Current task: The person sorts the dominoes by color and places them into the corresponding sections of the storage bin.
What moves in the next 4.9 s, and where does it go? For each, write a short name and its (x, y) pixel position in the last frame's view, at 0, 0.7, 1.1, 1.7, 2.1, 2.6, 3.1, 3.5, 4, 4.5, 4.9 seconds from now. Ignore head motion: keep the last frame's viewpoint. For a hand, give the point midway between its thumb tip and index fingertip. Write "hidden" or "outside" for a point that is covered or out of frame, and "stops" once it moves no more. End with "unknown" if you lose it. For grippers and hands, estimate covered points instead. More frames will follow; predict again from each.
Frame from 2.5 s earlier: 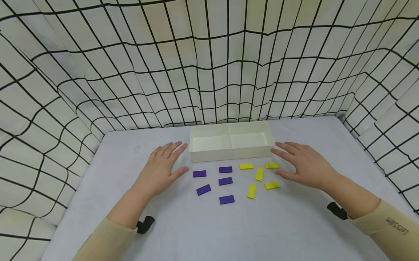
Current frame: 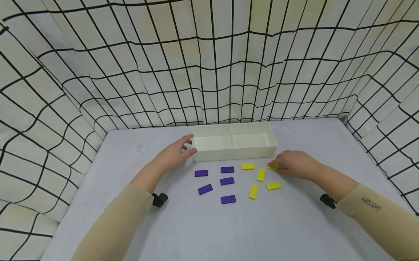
yellow domino: (274, 167) (277, 165) (279, 160) (276, 151) (261, 145) (241, 139) (222, 138) (212, 142) stops
right hand: (266, 170) (268, 167) (271, 163) (267, 154) (252, 146) (231, 141) (213, 139) (204, 143) (201, 146) (203, 145) (203, 144)

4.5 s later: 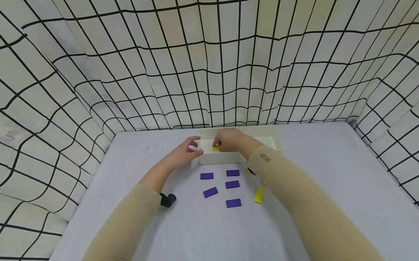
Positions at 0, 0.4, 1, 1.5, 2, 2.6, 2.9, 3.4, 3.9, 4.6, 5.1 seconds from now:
yellow domino: (249, 171) (249, 171) (249, 171) (249, 171) (249, 171) (249, 171) (249, 171) (254, 171) (254, 171) (254, 168) (252, 157)
right hand: (209, 147) (209, 146) (211, 142) (224, 145) (249, 157) (254, 165) (250, 169) (246, 172) (244, 173) (245, 170) (242, 157)

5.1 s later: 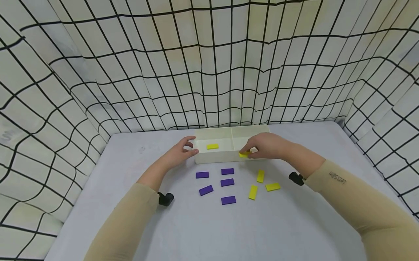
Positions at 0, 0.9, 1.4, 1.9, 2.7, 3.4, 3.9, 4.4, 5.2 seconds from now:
yellow domino: (245, 154) (230, 143) (218, 140) (219, 143) (220, 146) (215, 146) stops
right hand: (236, 156) (220, 144) (209, 143) (210, 143) (213, 145) (207, 146) (207, 144) (212, 146) (241, 170)

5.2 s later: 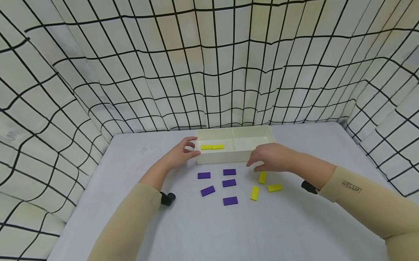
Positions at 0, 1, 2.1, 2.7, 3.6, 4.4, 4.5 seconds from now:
yellow domino: (263, 177) (262, 177) (262, 176) (257, 163) (229, 146) (213, 145) (211, 146)
right hand: (243, 170) (255, 180) (253, 178) (247, 165) (219, 147) (204, 146) (203, 147)

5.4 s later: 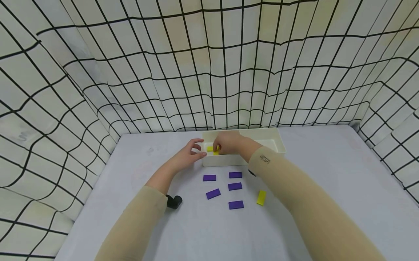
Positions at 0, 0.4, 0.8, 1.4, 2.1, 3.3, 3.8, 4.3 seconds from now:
yellow domino: (282, 193) (282, 193) (282, 193) (282, 193) (282, 193) (281, 189) (275, 172) (253, 153)
right hand: (209, 153) (209, 151) (211, 149) (223, 147) (259, 178) (272, 189) (265, 174) (243, 155)

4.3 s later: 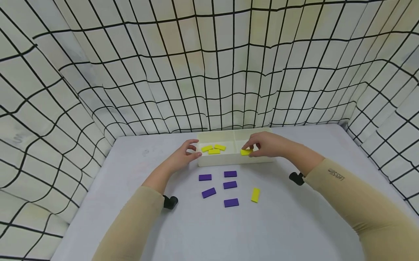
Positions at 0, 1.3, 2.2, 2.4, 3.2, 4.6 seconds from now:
yellow domino: (247, 152) (222, 145) stops
right hand: (237, 154) (214, 147) (212, 146) (212, 145) (225, 157) (247, 197)

